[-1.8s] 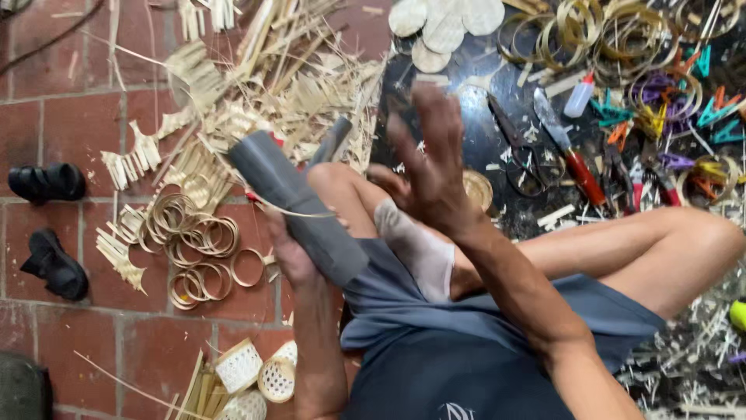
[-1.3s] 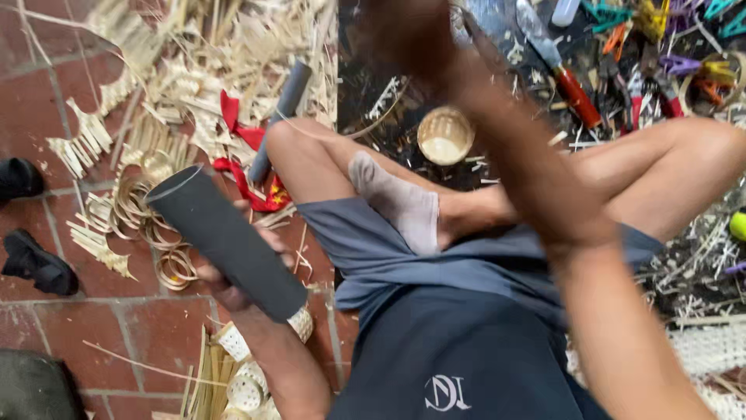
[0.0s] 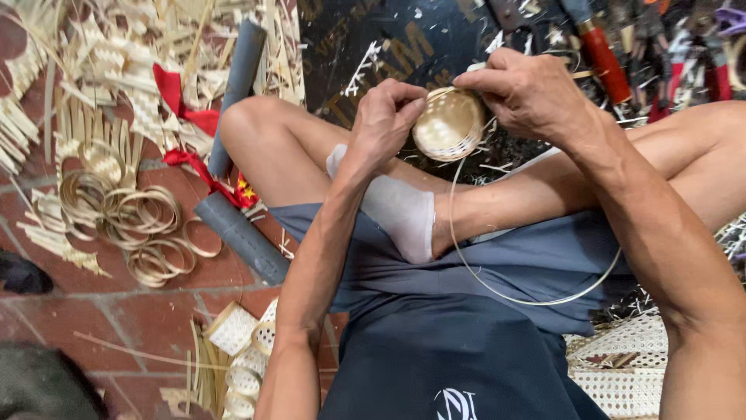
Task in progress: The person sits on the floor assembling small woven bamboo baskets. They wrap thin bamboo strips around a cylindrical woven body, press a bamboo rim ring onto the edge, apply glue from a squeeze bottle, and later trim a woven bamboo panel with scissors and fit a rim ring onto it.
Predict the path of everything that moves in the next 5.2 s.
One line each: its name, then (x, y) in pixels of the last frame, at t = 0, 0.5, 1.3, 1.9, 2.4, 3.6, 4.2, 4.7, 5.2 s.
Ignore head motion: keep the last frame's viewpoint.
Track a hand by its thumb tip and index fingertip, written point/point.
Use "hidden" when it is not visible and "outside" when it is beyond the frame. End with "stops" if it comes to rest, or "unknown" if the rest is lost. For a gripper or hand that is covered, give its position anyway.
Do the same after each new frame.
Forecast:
small woven bamboo basket: (449, 124) (448, 144) (449, 158) (450, 162) (446, 174) (442, 167) (443, 168) (455, 204) (458, 210)
long thin bamboo strip: (513, 300) (459, 296) (455, 284) (449, 286) (476, 294) (516, 263) (482, 311) (476, 331) (470, 350)
left hand: (420, 101)/(421, 93) (424, 121)/(427, 110) (431, 126)/(433, 126) (427, 128)/(430, 126) (430, 133)/(423, 132) (419, 139)/(412, 139) (424, 150)/(419, 143) (437, 171)/(432, 169) (437, 172)/(433, 170)
right hand: (479, 94)/(461, 82) (476, 117)/(461, 106) (456, 117)/(458, 114) (457, 117)/(460, 115) (430, 121)/(433, 104) (452, 109)/(467, 103) (456, 121)/(454, 114) (458, 165)/(449, 158) (457, 169)/(449, 161)

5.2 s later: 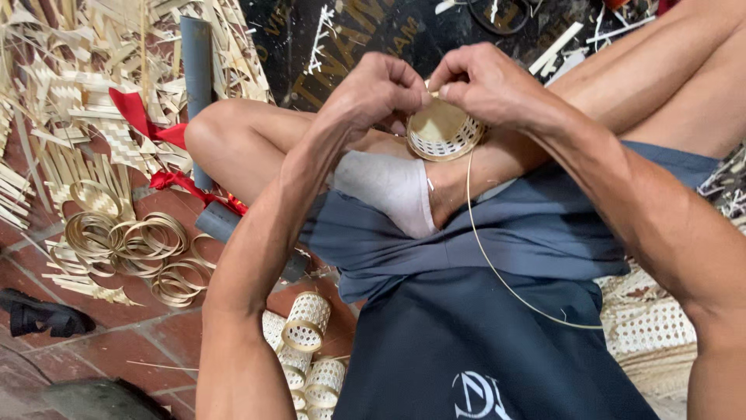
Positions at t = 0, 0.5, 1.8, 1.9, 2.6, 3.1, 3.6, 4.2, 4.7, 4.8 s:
small woven bamboo basket: (445, 124) (444, 113) (450, 111) (451, 111) (450, 115) (435, 110) (431, 117) (427, 77) (436, 83) (434, 83)
long thin bamboo strip: (501, 280) (500, 262) (719, 142) (570, 164) (522, 272) (516, 222) (509, 242) (608, 146) (665, 108) (660, 108)
left hand: (423, 100)/(419, 99) (423, 89)/(416, 93) (419, 104)/(416, 104) (422, 104)/(417, 106) (429, 101)/(421, 98) (408, 104)/(401, 105) (406, 108)/(399, 109) (408, 85)/(404, 84) (415, 101)/(411, 93) (409, 97)/(406, 91)
right hand: (446, 92)/(436, 87) (437, 53)/(437, 41) (433, 61)/(443, 44) (440, 63)/(456, 51) (442, 78)/(456, 73) (419, 76)/(424, 65) (432, 76)/(441, 79) (429, 51)/(429, 51) (406, 82)/(408, 77) (409, 82)/(410, 78)

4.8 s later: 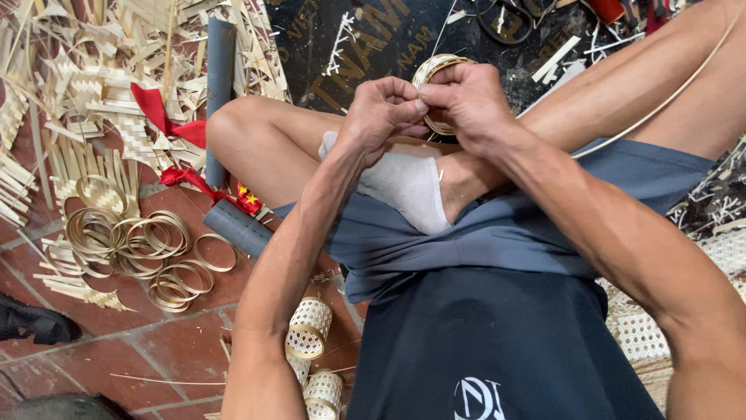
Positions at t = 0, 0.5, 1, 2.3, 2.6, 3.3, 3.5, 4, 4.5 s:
small woven bamboo basket: (445, 90) (450, 96) (447, 102) (463, 106) (469, 122) (449, 96) (449, 100) (456, 102) (468, 119)
long thin bamboo strip: (653, 112) (678, 78) (648, 104) (572, 240) (577, 246) (447, 40) (446, 43) (461, 44) (594, 30)
left hand: (422, 102)/(418, 97) (419, 98)/(413, 96) (427, 88)/(422, 86) (434, 112)/(430, 111) (436, 120)/(434, 120) (429, 104)/(424, 101) (434, 115)/(429, 111) (439, 125)/(435, 118) (437, 128)/(431, 121)
right hand: (423, 88)/(424, 84) (434, 54)/(459, 46) (443, 68)/(451, 66) (448, 78)/(445, 71) (451, 99)/(448, 92) (440, 80)/(446, 73) (430, 94)/(440, 94) (436, 109)/(446, 111) (463, 86)/(478, 77)

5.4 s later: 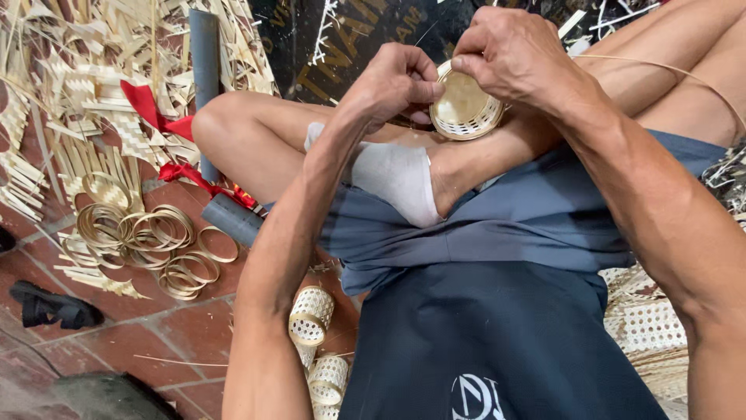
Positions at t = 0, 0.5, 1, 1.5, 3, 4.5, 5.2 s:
small woven bamboo basket: (466, 102) (445, 88) (454, 81) (470, 85) (451, 69) (460, 78) (461, 81)
long thin bamboo strip: (664, 65) (452, 20) (444, 21) (440, 58) (436, 18) (424, 25) (421, 21)
left hand: (442, 84)/(435, 86) (430, 97)/(425, 90) (438, 105)/(434, 81) (440, 104)/(432, 81) (432, 88)/(428, 91) (429, 95)/(427, 47) (430, 93)/(437, 52)
right hand: (454, 60)/(460, 54) (425, 83)/(432, 84) (427, 87)/(440, 85) (448, 50)/(466, 36) (429, 68)/(434, 67) (484, 58)/(465, 39) (448, 49)/(457, 44)

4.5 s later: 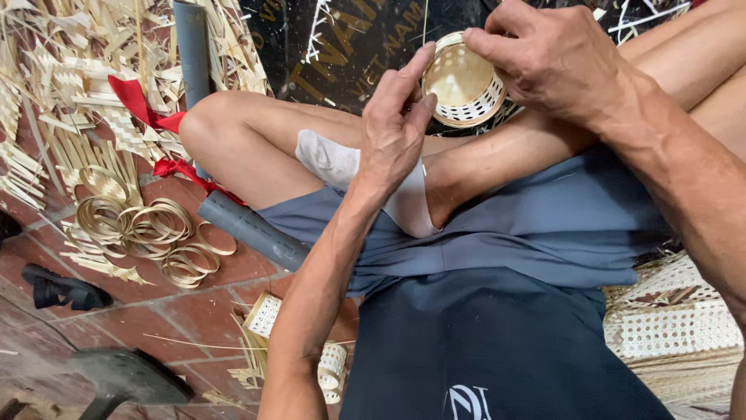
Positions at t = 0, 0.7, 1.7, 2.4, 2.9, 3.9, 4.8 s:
small woven bamboo basket: (464, 82) (465, 83) (468, 81) (466, 77) (472, 83) (484, 99) (481, 100)
long thin bamboo strip: (425, 21) (423, 15) (430, 4) (426, 21) (440, 2) (480, 5) (459, 60)
left hand: (430, 98)/(428, 47) (431, 97)/(438, 53) (433, 96)/(440, 48) (432, 85)/(440, 42) (433, 89)/(452, 44) (447, 105)/(479, 61) (445, 103)/(445, 72)
right hand: (491, 60)/(470, 38) (453, 46)/(463, 39) (494, 54)/(503, 42) (481, 36)/(502, 41) (465, 43)/(496, 41) (496, 76)/(497, 68) (490, 56)/(494, 43)

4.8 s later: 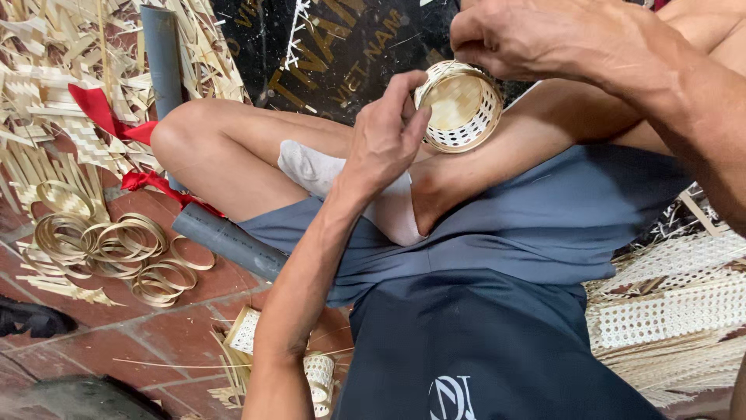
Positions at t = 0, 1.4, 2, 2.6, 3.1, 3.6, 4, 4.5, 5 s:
long thin bamboo strip: (437, 68) (662, 87) (487, 36) (745, 35) outside (532, 24) (445, 63) outside outside
left hand: (425, 110)/(424, 79) (433, 81)/(434, 82) (432, 88)/(444, 73) (435, 87)/(443, 76) (426, 87)/(442, 72) (421, 94)/(439, 76) (432, 83)/(440, 69) (428, 92)/(434, 80) (432, 86)/(424, 86)
right hand: (466, 65)/(469, 52) (463, 71)/(486, 74) (523, 25)/(524, 24) (514, 83)/(530, 83) (483, 55)/(497, 54) (379, 46)/(380, 28) (470, 7)/outside (451, 82)/(452, 83) (452, 78)/(453, 71)

